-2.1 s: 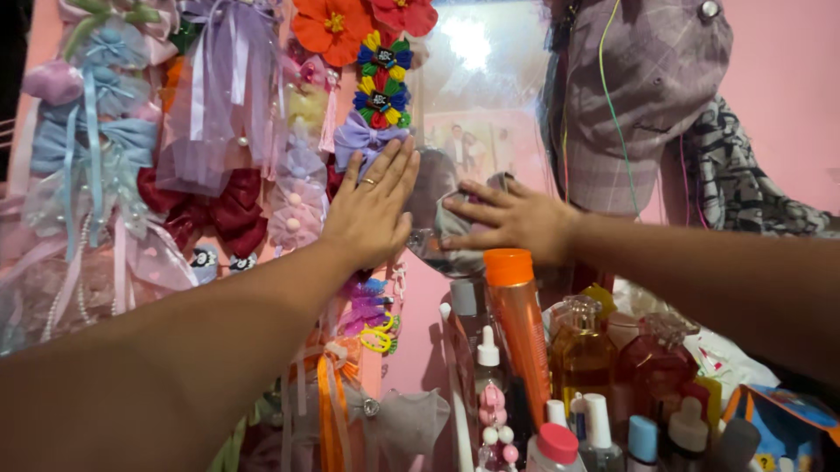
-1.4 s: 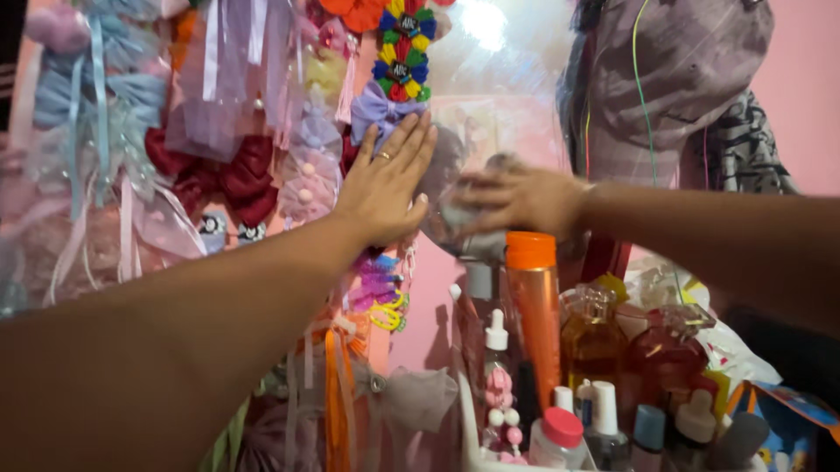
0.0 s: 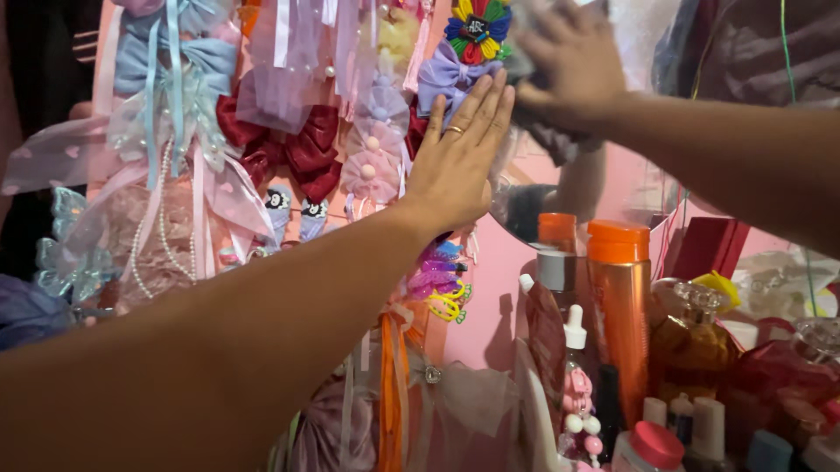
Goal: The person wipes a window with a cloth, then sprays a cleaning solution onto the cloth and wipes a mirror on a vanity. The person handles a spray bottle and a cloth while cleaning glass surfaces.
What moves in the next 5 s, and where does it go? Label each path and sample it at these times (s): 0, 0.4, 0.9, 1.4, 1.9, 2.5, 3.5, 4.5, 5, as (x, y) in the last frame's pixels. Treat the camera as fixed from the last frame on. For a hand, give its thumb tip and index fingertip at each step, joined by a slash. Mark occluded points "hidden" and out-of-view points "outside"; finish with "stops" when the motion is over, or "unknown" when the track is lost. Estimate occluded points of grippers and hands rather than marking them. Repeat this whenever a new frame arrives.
grey cloth: (549, 79) (535, 195) (553, 167) (573, 136) (602, 76) (619, 165) (679, 201) (612, 240) (669, 82)
left hand: (481, 167)/(505, 86) (480, 165)/(512, 86) (492, 168)/(531, 80) (507, 182)/(537, 92) (490, 180)/(531, 91) (503, 186)/(545, 96) (545, 198)/(611, 112) (567, 223)/(592, 123) (553, 189)/(577, 126)
right hand: (518, 96)/(518, 38) (552, 233)/(506, 207) unknown

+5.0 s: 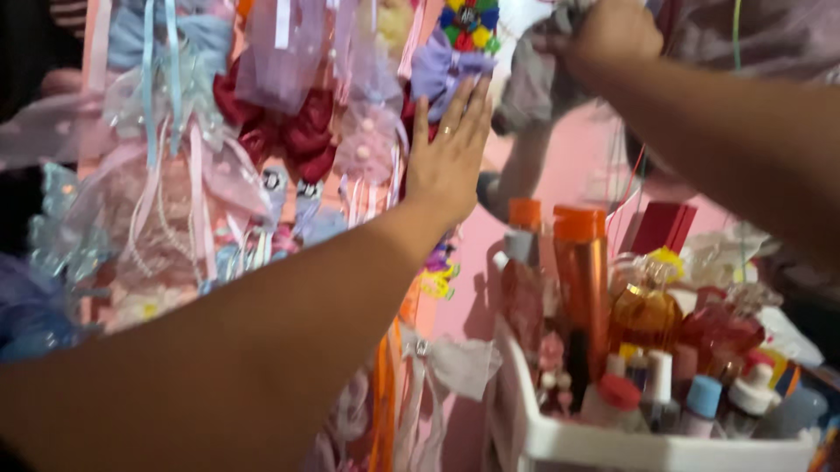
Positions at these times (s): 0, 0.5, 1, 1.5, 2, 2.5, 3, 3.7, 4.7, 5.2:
grey cloth: (545, 72) (522, 122) (476, 119) (495, 75) (435, 143) (440, 107) (446, 110) (446, 157) (503, 123) (484, 144)
left hand: (464, 159)/(482, 103) (440, 173)/(464, 103) (433, 161)/(443, 83) (433, 176)/(444, 91) (399, 156)/(392, 70) (375, 140)/(391, 73) (366, 135)/(383, 70) (374, 139)/(393, 75) (446, 144)/(470, 82) (427, 154)/(445, 93)
right hand: (534, 54)/(583, 41) (516, 162)/(501, 93) (463, 160)/(444, 119) (470, 38)/(478, 19) (433, 186)/(398, 161) (431, 151)/(426, 115) (425, 146)/(419, 95) (463, 199)/(432, 173) (511, 155)/(488, 129) (502, 179)/(470, 151)

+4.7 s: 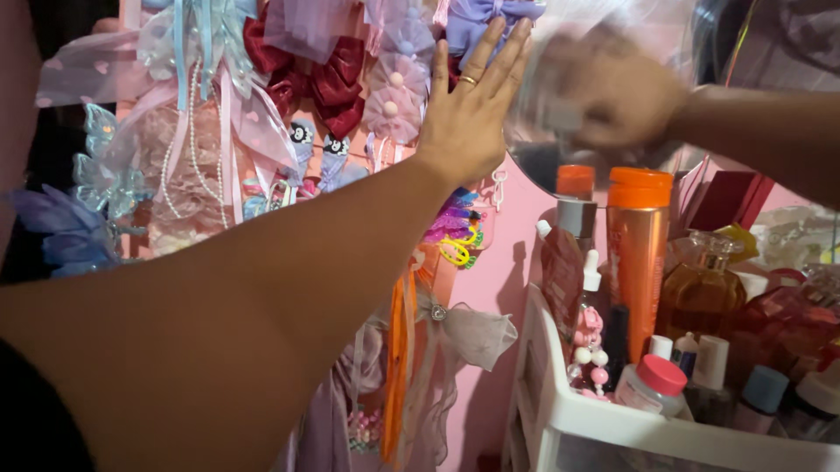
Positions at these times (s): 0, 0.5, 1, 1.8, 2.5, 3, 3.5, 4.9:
grey cloth: (567, 89) (540, 116) (578, 46) (559, 156) (558, 118) (557, 83) (623, 43) (506, 80)
left hand: (493, 115)/(525, 38) (470, 127)/(495, 53) (459, 117)/(487, 40) (482, 167)/(512, 74) (491, 136)/(522, 55) (470, 135)/(496, 57) (493, 143)/(522, 62) (393, 113)/(413, 41)
right hand: (573, 129)/(547, 97) (561, 159)/(523, 124) outside (504, 126)/(555, 89) unknown

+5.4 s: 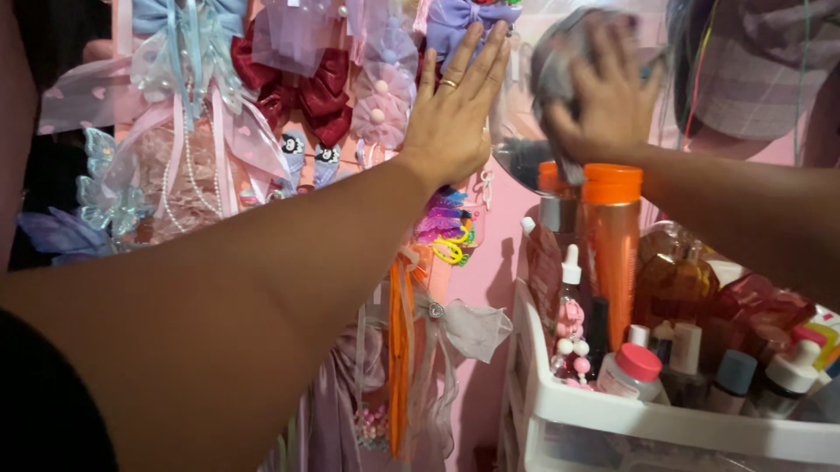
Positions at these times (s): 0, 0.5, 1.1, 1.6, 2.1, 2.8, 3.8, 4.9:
grey cloth: (580, 81) (573, 107) (602, 104) (573, 119) (575, 144) (567, 139) (620, 115) (579, 92)
left hand: (475, 120)/(503, 41) (477, 134)/(506, 57) (475, 133)/(505, 59) (491, 132)/(517, 58) (502, 130)/(532, 58) (499, 121)/(529, 37) (639, 106)/(592, 36) (608, 138)/(638, 29)
right hand: (550, 118)/(556, 62) (569, 156)/(559, 108) (580, 148)/(576, 93) (572, 161)/(561, 113) (589, 180)/(554, 149) (590, 190)/(537, 170) (694, 86)/(702, 25) (681, 114)/(714, 33)

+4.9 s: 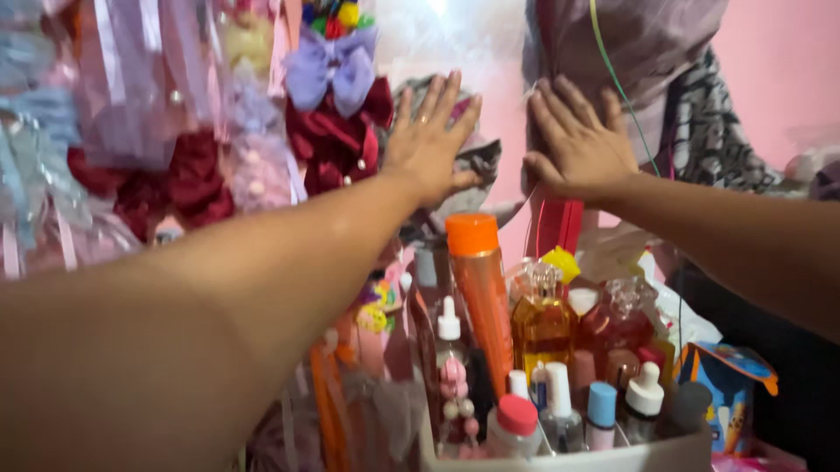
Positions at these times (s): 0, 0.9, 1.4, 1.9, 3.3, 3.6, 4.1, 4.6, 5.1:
grey cloth: (446, 151) (439, 114) (459, 167) (447, 156) (471, 160) (472, 165) (481, 165) (476, 183) (464, 148)
left hand: (480, 185)/(479, 96) (483, 168)/(479, 68) (458, 208)/(494, 202) (447, 208)/(493, 165) (486, 194)/(504, 144) (492, 185)/(497, 136) (495, 194)/(521, 166) (494, 211)/(518, 180) (476, 173)/(479, 116)
right hand: (529, 159)/(537, 93) (502, 145)/(531, 87) (506, 156)/(535, 96) (501, 152)/(524, 98) (532, 172)/(538, 123) stops

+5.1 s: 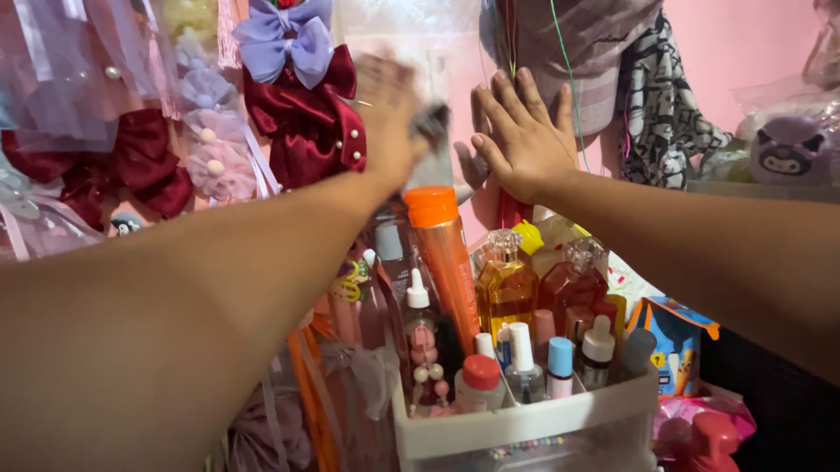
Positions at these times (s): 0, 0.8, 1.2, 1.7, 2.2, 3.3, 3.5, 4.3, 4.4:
grey cloth: (409, 118) (534, 115) (441, 110) (410, 47) (409, 127) (492, 117) (480, 77) outside outside
left hand: (424, 144)/(422, 84) (518, 82)/(506, 73) (395, 187)/(380, 139) (345, 182)/(303, 108) (323, 153)/(311, 81) (469, 88)/(467, 64) outside outside outside
right hand: (480, 142)/(483, 89) (543, 86)/(533, 90) (452, 80)/(458, 64) (402, 60)/outside (414, 146)/(366, 130) (459, 109)/(444, 63) (472, 23)/outside outside outside

